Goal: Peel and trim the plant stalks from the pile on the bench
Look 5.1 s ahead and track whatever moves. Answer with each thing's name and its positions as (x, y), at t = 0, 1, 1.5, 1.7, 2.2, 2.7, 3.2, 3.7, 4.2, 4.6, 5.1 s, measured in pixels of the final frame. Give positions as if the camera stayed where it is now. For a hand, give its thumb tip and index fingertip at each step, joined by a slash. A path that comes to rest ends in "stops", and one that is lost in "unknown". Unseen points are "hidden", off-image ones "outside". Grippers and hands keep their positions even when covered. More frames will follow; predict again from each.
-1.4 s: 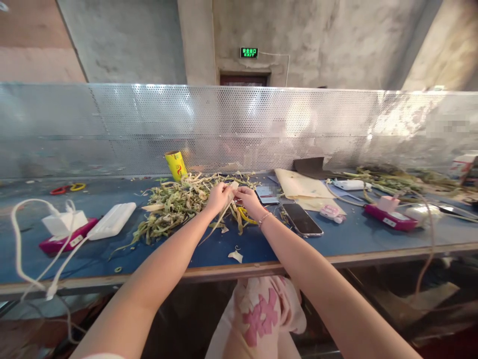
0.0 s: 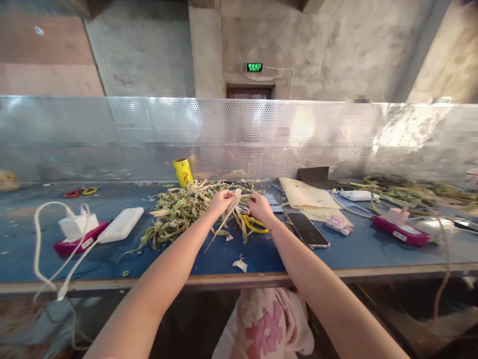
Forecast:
pale dry plant stalk: (230, 211) (209, 195) (198, 186) (206, 193) (210, 199) (216, 195) (224, 200) (225, 203) stops
scissors with yellow and red handles: (253, 223) (253, 223) (254, 218) (254, 210) (256, 206) (257, 209) (261, 210) stops
right hand: (248, 201)/(246, 205) (251, 221)/(252, 219) (254, 217)/(254, 217) (256, 212)/(257, 209) (256, 208)/(259, 204) (254, 217)/(260, 207) (266, 216)/(266, 209) (265, 216)/(264, 210) stops

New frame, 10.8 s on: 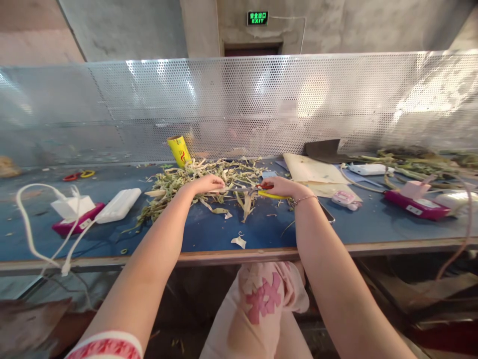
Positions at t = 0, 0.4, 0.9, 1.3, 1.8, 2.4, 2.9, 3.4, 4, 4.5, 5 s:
pale dry plant stalk: (222, 189) (205, 184) (230, 192) (238, 194) (238, 195) (233, 191) (243, 192) (241, 195) stops
scissors with yellow and red handles: (262, 189) (260, 188) (251, 198) stops
left hand: (224, 190)/(223, 191) (216, 168)/(217, 170) (242, 174)/(238, 174) (247, 179)/(242, 179) (243, 178)/(240, 180) (242, 172)/(239, 176) (240, 171)/(238, 176) (239, 171)/(238, 178) stops
right hand: (263, 192)/(262, 191) (257, 189)/(262, 183) (242, 173)/(241, 177) (246, 172)/(247, 179) stops

